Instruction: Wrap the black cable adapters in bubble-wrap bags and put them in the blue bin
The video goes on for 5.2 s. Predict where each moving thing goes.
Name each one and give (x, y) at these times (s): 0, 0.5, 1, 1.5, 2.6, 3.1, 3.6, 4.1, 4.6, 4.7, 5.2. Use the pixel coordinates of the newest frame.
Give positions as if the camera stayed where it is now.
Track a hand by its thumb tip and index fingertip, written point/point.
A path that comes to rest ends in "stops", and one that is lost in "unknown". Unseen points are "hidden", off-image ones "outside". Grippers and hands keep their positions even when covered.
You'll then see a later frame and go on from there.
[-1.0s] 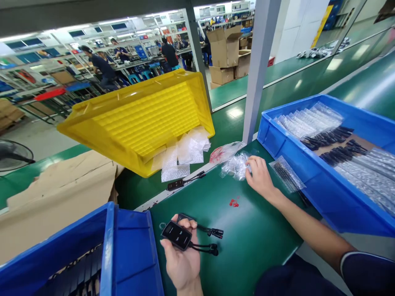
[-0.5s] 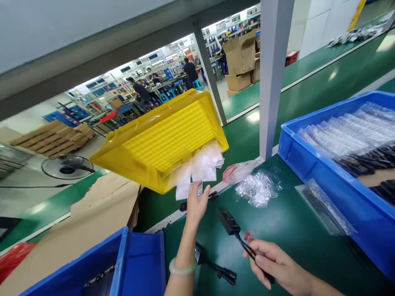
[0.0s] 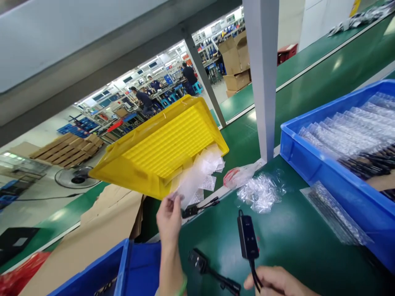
black cable adapter: (248, 237) (254, 271) outside outside (336, 216) stops
black cable adapter: (199, 261) (199, 261) (199, 261) (199, 261) (195, 287) outside outside outside outside outside (211, 295)
bubble-wrap bag: (187, 187) outside outside outside (335, 216) stops
clear protective film: hidden hidden hidden hidden hidden hidden hidden outside (258, 264) (264, 212) hidden
left hand: (179, 197)/(179, 195) outside outside outside (212, 285)/(205, 279) outside outside outside outside outside outside/(213, 272)
right hand: (255, 286)/(243, 292) outside outside outside/(258, 294) (310, 246)/(297, 227) outside outside outside (253, 250)/(253, 256) (259, 210)/(259, 212) outside/(228, 271)

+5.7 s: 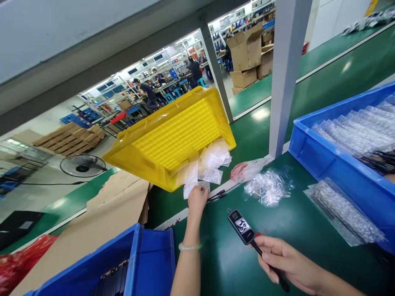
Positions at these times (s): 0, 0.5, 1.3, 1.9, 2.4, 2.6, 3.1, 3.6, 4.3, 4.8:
black cable adapter: (241, 227) (246, 226) (246, 288) outside (271, 258) (304, 219) (331, 208) (331, 213) stops
black cable adapter: (196, 207) (196, 207) (196, 207) (196, 207) (196, 207) (196, 207) (191, 210) (172, 269) outside outside
bubble-wrap bag: (196, 189) (193, 215) (212, 276) (208, 274) (269, 255) (303, 218) (329, 206) (329, 211) stops
left hand: (207, 189)/(206, 190) (171, 219)/(174, 221) (232, 275)/(231, 279) (224, 291)/outside (237, 277)/(237, 265) (193, 219)/(188, 210) (193, 210)/(189, 207) (146, 254)/(171, 238) outside/(241, 288) outside/(234, 288)
right hand: (258, 252)/(250, 252) (264, 255)/(254, 252) outside outside (290, 272)/(271, 243) (327, 238)/(309, 211) (311, 227)/(303, 208) (309, 243)/(296, 228) outside outside

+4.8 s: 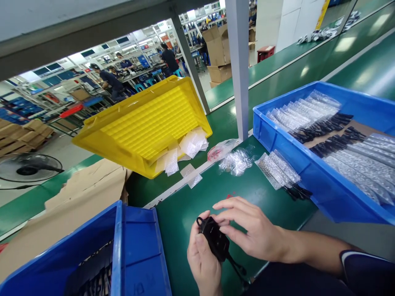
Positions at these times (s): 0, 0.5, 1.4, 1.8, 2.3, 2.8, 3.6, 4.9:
black cable adapter: (214, 238) (197, 234) (220, 182) (221, 189) (220, 214) (218, 228) (215, 228) (278, 190)
bubble-wrap bag: (191, 176) (191, 176) (191, 173) (193, 198) (193, 224) (192, 232) (184, 227) (276, 190)
clear protective film: (217, 225) (231, 179) hidden hidden hidden hidden hidden hidden
left hand: (198, 234)/(203, 216) (179, 228)/(189, 216) (199, 183)/(199, 181) (173, 199)/(175, 200) (213, 225)/(213, 227) (210, 230)/(211, 232) (202, 232)/(205, 231) (259, 186)/(263, 189)
right hand: (223, 226)/(215, 224) (233, 168)/(232, 171) (232, 196)/(228, 200) (236, 204)/(230, 207) (238, 228)/(234, 233) (240, 235)/(238, 244) (237, 231)/(232, 237) (302, 202)/(289, 194)

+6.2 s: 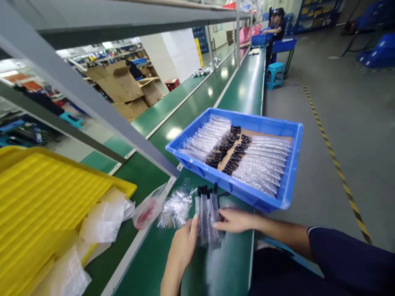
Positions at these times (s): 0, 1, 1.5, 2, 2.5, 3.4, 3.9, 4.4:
bunch of bubble-wrapped adapters: (208, 218) (221, 215) (222, 237) (254, 111) (261, 115) (260, 127) (261, 122) (268, 114)
left hand: (198, 216)/(202, 233) (235, 256)/(242, 258) (235, 250)/(239, 247) (230, 196)/(229, 188) (278, 138)/(271, 138) (276, 140)/(270, 139) (258, 136)/(256, 136) (266, 137)/(268, 143)
right hand: (213, 230)/(217, 224) (234, 233)/(217, 200) (238, 263)/(208, 229) (276, 130)/(255, 102) (272, 122)/(260, 107) (269, 133)/(263, 115) (265, 128)/(265, 111) (272, 116)/(269, 111)

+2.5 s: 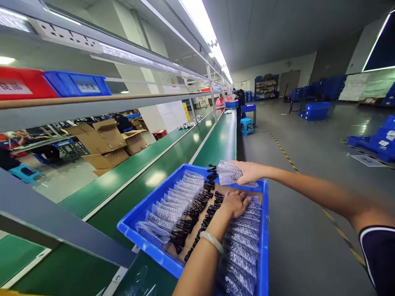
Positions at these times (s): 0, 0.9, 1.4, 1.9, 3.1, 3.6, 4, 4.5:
bunch of bubble-wrapped adapters: (230, 173) (231, 182) (233, 176) (237, 168) stops
left hand: (249, 195)/(245, 193) (247, 198)/(243, 195) (230, 195)/(229, 192) (238, 195)/(241, 201) (234, 288)/(231, 257) (245, 271)/(231, 263) (248, 242)/(237, 220) (252, 232)/(242, 219)
right hand: (238, 182)/(227, 166) (240, 191)/(232, 171) (236, 184)/(234, 166) (240, 171)/(238, 167) stops

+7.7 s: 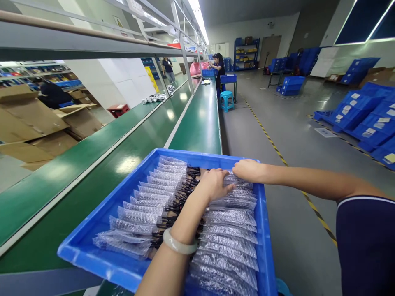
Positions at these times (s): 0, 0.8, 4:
bunch of bubble-wrapped adapters: (235, 176) (228, 155) (235, 180)
left hand: (235, 187)/(231, 178) (231, 209)/(231, 210) (222, 180)/(219, 181)
right hand: (240, 173)/(240, 176) (239, 161)/(233, 157) (233, 177)/(234, 175)

